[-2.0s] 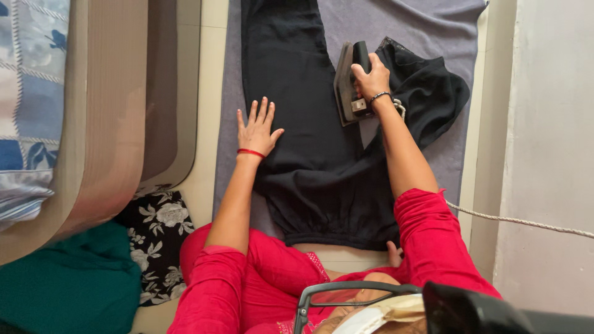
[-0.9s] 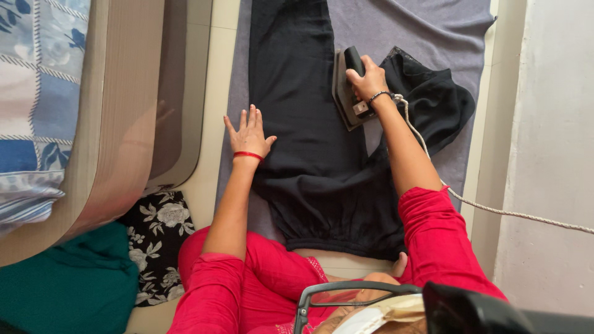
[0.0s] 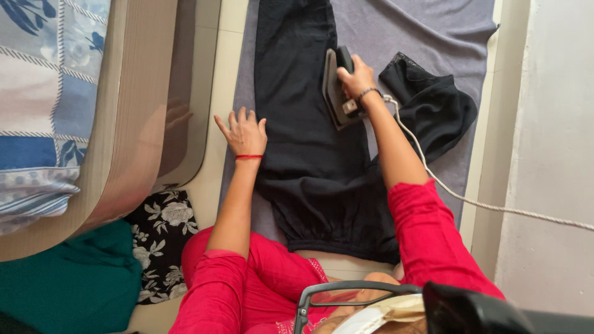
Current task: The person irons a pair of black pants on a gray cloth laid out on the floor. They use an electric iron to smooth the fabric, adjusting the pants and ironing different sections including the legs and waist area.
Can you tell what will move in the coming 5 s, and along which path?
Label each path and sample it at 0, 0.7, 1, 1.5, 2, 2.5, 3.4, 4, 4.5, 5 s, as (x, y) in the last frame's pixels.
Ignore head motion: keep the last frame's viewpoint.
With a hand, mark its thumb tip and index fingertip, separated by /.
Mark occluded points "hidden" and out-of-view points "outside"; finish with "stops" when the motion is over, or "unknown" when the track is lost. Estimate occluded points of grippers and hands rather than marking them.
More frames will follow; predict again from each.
black electric iron: (341, 89) (342, 116) (350, 141) (331, 86) (322, 53) (346, 132) (324, 72) (264, 93) (295, 79) (339, 116)
left hand: (265, 122)/(251, 112) (257, 121)/(252, 122) (261, 121)/(254, 120) (266, 128)/(251, 120) (267, 134)/(250, 123) (273, 155)/(260, 148) (267, 130)/(261, 134) (234, 97)/(228, 105) (235, 99)/(229, 108) (248, 104)/(241, 111)
right hand: (339, 70)/(345, 65) (343, 97)/(347, 96) (350, 123)/(354, 121) (330, 64)/(334, 64) (317, 26)/(323, 29) (345, 112)/(349, 114) (319, 46)/(325, 51) (251, 69)/(261, 73) (288, 55)/(296, 55) (337, 94)/(342, 97)

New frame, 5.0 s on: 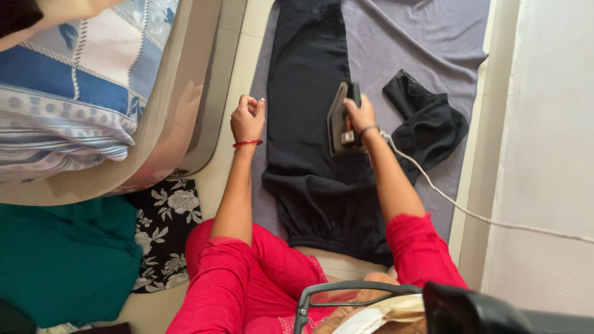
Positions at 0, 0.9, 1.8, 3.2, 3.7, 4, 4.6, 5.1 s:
black electric iron: (344, 120) (334, 54) (349, 135) (331, 73) (347, 132) (351, 136) (410, 142) (406, 173)
black pants: (320, 160) (320, 160) (320, 160) (320, 160) (320, 160) (323, 162) (339, 199) (340, 209)
left hand: (262, 99)/(255, 106) (271, 106)/(263, 108) (269, 103)/(260, 107) (265, 102)/(259, 105) (281, 119)/(266, 119) (293, 128)/(278, 122) (296, 199)/(287, 177) (355, 208)/(353, 191)
right hand: (345, 99)/(349, 103) (333, 28)/(337, 34) (350, 115)/(354, 120) (329, 48)/(334, 53) (348, 110)/(352, 114) (355, 122)/(361, 122) (423, 145)/(427, 146) (419, 179)/(423, 179)

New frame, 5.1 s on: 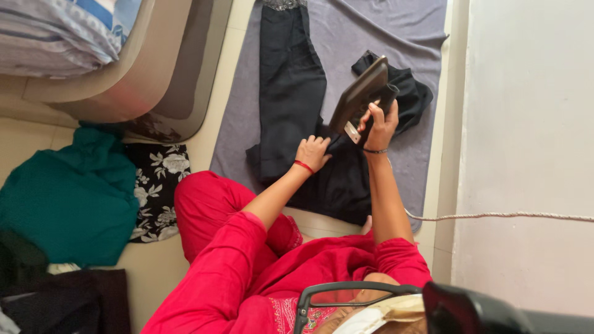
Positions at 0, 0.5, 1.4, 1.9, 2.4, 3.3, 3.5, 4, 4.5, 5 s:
black electric iron: (363, 100) (367, 89) (311, 99) (306, 82) (308, 91) (299, 42) (302, 23) (302, 28) (306, 83) (300, 96)
black pants: (311, 139) (324, 155) (306, 136) stops
left hand: (331, 155)/(328, 140) (352, 186)/(354, 171) (270, 58)/(258, 54) (287, 28)/(292, 21) (307, 16)/outside outside outside (260, 0)/outside (245, 80)/(249, 82) (257, 73)/(255, 72)
right hand: (373, 104)/(377, 104) (376, 91)/(378, 93) (309, 77)/(313, 85) (302, 58)/(308, 66) (305, 69)/(310, 79) (297, 14)/(305, 25) outside/(305, 3) (298, 0)/(303, 12) (305, 57)/(311, 66) (303, 78)/(316, 74)

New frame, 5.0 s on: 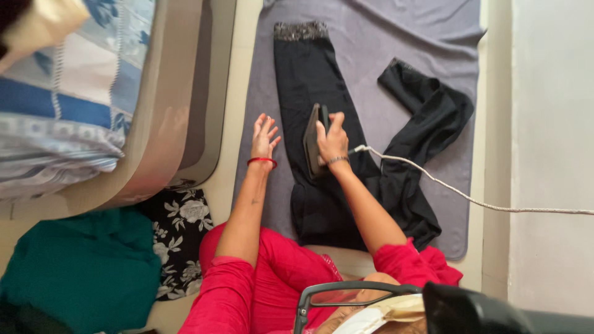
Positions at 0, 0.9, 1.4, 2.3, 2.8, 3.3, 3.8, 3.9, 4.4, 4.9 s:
black electric iron: (316, 141) (294, 101) (296, 133) (288, 112) (287, 101) (289, 82) (287, 59) (293, 56) (323, 69) (339, 129)
left hand: (266, 120)/(264, 115) (254, 116)/(252, 112) (255, 113)/(254, 110) (255, 113)/(256, 111) (251, 112)/(253, 111) (252, 114)/(255, 111) (254, 109)/(265, 103) (255, 109)/(266, 102) (261, 109)/(274, 103) (268, 115)/(276, 109)
right hand: (318, 122)/(332, 116) (291, 77)/(305, 73) (294, 112)/(307, 108) (285, 90)/(299, 85) (283, 79)/(297, 73) (283, 59)/(297, 51) (281, 38)/(292, 25) (288, 35)/(299, 23) (323, 46)/(337, 36) (340, 109)/(355, 101)

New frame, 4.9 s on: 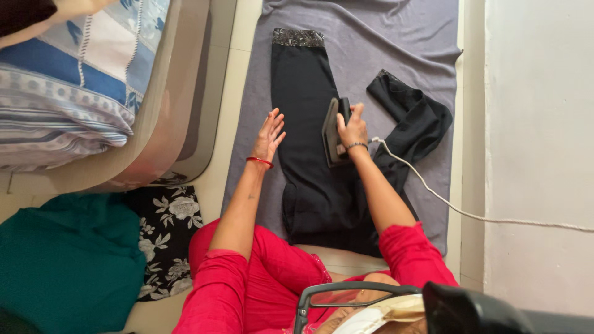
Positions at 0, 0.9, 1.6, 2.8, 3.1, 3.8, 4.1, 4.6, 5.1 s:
black electric iron: (337, 133) (315, 69) (311, 74) (286, 84) (284, 87) (305, 52) (325, 72) (319, 134) (277, 106)
left hand: (269, 115)/(277, 110) (263, 114)/(276, 109) (262, 112)/(274, 107) (244, 111)/(261, 102) (244, 110)/(261, 101) (243, 104)/(256, 95) (244, 107)/(256, 96) (232, 110)/(253, 98) (221, 108)/(244, 95)
right hand: (339, 113)/(353, 106) (315, 46)/(330, 39) (310, 50)/(325, 43) (277, 62)/(289, 52) (278, 64)/(291, 58) (305, 28)/(319, 18) (327, 49)/(341, 41) (321, 115)/(336, 109) (268, 89)/(279, 78)

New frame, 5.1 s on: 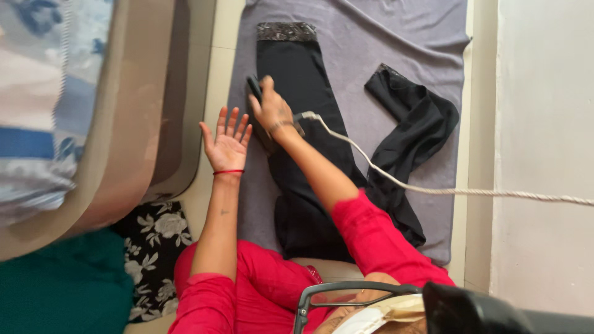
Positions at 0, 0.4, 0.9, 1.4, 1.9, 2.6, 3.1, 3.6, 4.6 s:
black electric iron: (264, 115) (281, 58) (324, 113) (276, 157) (288, 65) (332, 147) (321, 103) (306, 69) (280, 125)
left hand: (200, 123)/(226, 107) (200, 120)/(226, 105) (202, 127)/(230, 109) (195, 134)/(222, 113) (191, 129)/(217, 108) (207, 132)/(233, 115) (220, 128)/(246, 115) (225, 126)/(251, 116) (212, 128)/(237, 115)
right hand: (252, 97)/(264, 84) (275, 34)/(290, 22) (326, 91)/(341, 85) (265, 137)/(277, 125) (284, 42)/(303, 27) (332, 128)/(348, 120) (323, 81)/(338, 72) (303, 44)/(319, 36) (270, 108)/(281, 94)

